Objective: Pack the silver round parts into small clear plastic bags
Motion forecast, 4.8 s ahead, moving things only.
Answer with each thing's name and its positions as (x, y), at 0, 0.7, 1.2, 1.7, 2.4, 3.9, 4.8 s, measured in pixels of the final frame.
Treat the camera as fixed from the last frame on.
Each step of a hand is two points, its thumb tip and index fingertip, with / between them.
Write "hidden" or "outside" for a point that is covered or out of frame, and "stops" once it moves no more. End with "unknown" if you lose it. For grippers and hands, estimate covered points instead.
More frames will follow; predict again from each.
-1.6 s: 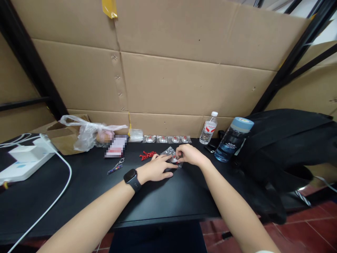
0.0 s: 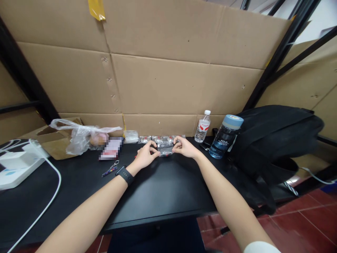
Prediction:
small clear plastic bag: (165, 147) (166, 156) (165, 153) (159, 145) (157, 139) hidden hidden
pair of silver round parts: (165, 151) (166, 156) (165, 152) (160, 145) (157, 139) hidden hidden
silver round part: hidden hidden hidden hidden (184, 149) (167, 141) (162, 146)
left hand: (160, 153)/(157, 148) (163, 163)/(164, 158) (159, 152)/(161, 153) (146, 146)/(148, 141) (137, 151)/(144, 152) (157, 147)/(157, 147) (157, 146)/(159, 148)
right hand: (172, 152)/(173, 146) (173, 161)/(167, 155) (169, 150)/(168, 152) (162, 148)/(163, 143) (157, 139)/(158, 135) (164, 149)/(164, 140) (157, 152)/(162, 147)

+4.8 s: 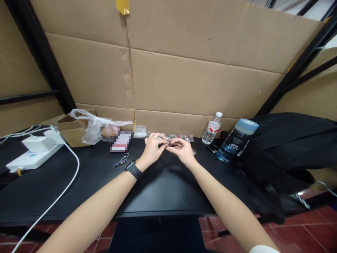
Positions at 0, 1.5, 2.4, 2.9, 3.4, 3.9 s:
silver round part: (173, 144) (175, 156) stops
silver round part: (194, 152) hidden (191, 149) (182, 142) (173, 143) (171, 143)
small red sleeve: (168, 144) (176, 153) (173, 154) (173, 154) hidden hidden
small red sleeve: hidden hidden hidden (158, 144) (167, 144) (167, 144)
left hand: (167, 144)/(169, 146) (153, 146)/(156, 147) (152, 146)/(152, 148) (158, 145)/(157, 145) (167, 142)/(167, 143) (167, 143)/(167, 144)
right hand: (168, 149)/(172, 145) (178, 152)/(179, 154) (192, 151)/(189, 147) (181, 147)/(179, 140) (169, 149)/(171, 142) (168, 148)/(171, 145)

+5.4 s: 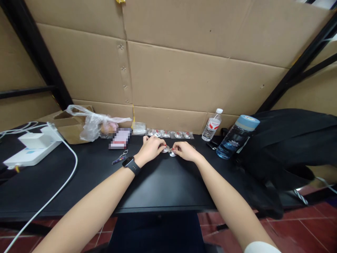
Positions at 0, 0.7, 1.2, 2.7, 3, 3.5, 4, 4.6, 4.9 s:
silver round part: (172, 154) (169, 144) (171, 143) (187, 143) (187, 150) (185, 152) (178, 153) (175, 150) (174, 150)
silver round part: (166, 150) (167, 144) (171, 143) (186, 143) (187, 150) (184, 152) (178, 153) (175, 150) (174, 150)
left hand: (166, 146)/(165, 148) (165, 142)/(165, 143) (161, 138)/(162, 140) (177, 160)/(179, 159) (176, 163)/(180, 159) (174, 166)/(182, 161) (173, 166)/(181, 162) (166, 154)/(173, 152) (170, 149)/(169, 150)
right hand: (174, 151)/(173, 152) (168, 144)/(170, 141) (167, 147)/(168, 139) (183, 150)/(180, 142) (188, 159)/(183, 152) (183, 161)/(184, 155) (181, 156)/(177, 150) (178, 147)/(176, 146) (177, 154)/(176, 149)

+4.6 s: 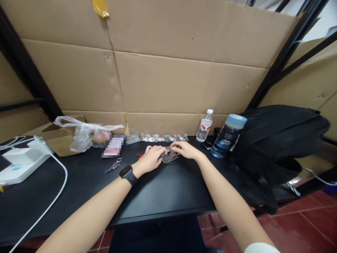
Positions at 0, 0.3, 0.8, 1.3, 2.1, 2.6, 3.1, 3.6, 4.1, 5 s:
small clear plastic bag: (170, 155) (169, 153) (167, 150) (168, 154) (166, 147) (173, 140) (170, 136) hidden hidden hidden
small clear plastic bag: hidden hidden hidden hidden (170, 154) (170, 154) (167, 159) (167, 153) (168, 155) (131, 136)
silver round part: (170, 153) (169, 153) (167, 153) (168, 153) (166, 147) (174, 139) (170, 136) hidden hidden hidden
silver round part: (170, 153) (169, 153) (167, 153) (168, 153) (166, 147) (174, 139) (170, 136) hidden hidden hidden
left hand: (161, 158)/(167, 156) (164, 153)/(164, 154) (161, 150)/(163, 147) (164, 158)/(166, 153) (161, 146)/(161, 147) (162, 156)/(166, 155) (163, 171)/(169, 167) (168, 165)/(170, 160) (167, 162)/(167, 164) (140, 143)/(143, 141)
right hand: (172, 150)/(170, 149) (171, 157)/(170, 153) (172, 152)/(170, 145) (172, 150)/(167, 151) (168, 146)/(167, 147) (173, 142)/(175, 142) (168, 138)/(170, 135) (183, 152)/(180, 143) (186, 153)/(183, 147) (186, 153)/(183, 147)

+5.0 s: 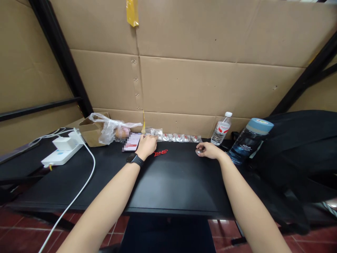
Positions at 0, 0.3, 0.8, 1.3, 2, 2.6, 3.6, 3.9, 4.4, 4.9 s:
silver round part: (200, 150) (199, 151) (199, 151) (184, 143) (180, 144) (180, 142) (185, 162) stops
silver round part: hidden hidden hidden hidden hidden hidden (199, 153) (199, 153) (190, 142) (180, 143)
small red sleeve: hidden hidden (167, 151) (175, 146) (175, 145) (178, 144) (187, 158) stops
left hand: (155, 141)/(159, 140) (166, 149)/(166, 151) (166, 150)/(166, 152) (174, 147)/(174, 146) (174, 144)/(175, 145) (176, 145)/(177, 146) (165, 151)/(164, 154) (170, 148)/(169, 149) (174, 145)/(175, 146) (174, 144)/(175, 145)
right hand: (200, 156)/(197, 149) (200, 155)/(197, 149) (201, 157)/(197, 150) (182, 150)/(181, 140) (177, 150)/(179, 143) (179, 145)/(179, 149) (202, 160)/(197, 152) (201, 158)/(196, 151) (188, 149)/(186, 138) (176, 150)/(178, 142)

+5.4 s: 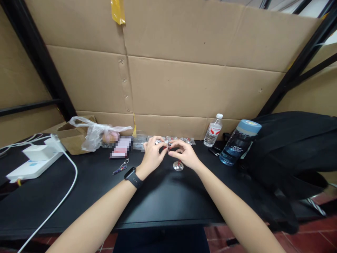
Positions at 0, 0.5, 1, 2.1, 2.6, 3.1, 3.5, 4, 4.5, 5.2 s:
small clear plastic bag: (140, 141) (140, 141) (140, 141) (140, 141) (147, 144) (173, 153) (174, 155) (174, 157) (173, 157) (174, 161)
silver round part: (178, 166) (178, 166) (177, 165) (171, 153) (182, 147) (183, 149) (186, 163) (184, 161) (179, 162) (175, 156)
silver round part: (172, 146) (168, 157) (166, 162) (169, 153) (181, 147) (183, 149) (185, 163) (184, 161) (179, 162) (175, 156)
small red sleeve: (167, 148) (169, 154) (168, 159) hidden (175, 147) hidden hidden hidden hidden hidden
left hand: (167, 148)/(168, 148) (166, 148)/(169, 148) (168, 159)/(168, 161) (168, 151)/(168, 153) (149, 152)/(151, 153) (176, 167)/(179, 164) (175, 170)/(180, 167) (174, 172)/(181, 169) (174, 173)/(182, 170) (162, 164)/(174, 165)
right hand: (170, 152)/(171, 149) (172, 155)/(173, 157) (178, 167)/(178, 163) (170, 151)/(167, 147) (178, 149)/(176, 139) (180, 156)/(179, 146) (187, 172)/(183, 165) (184, 169)/(184, 162) (184, 165)/(180, 160) (179, 155)/(178, 154)

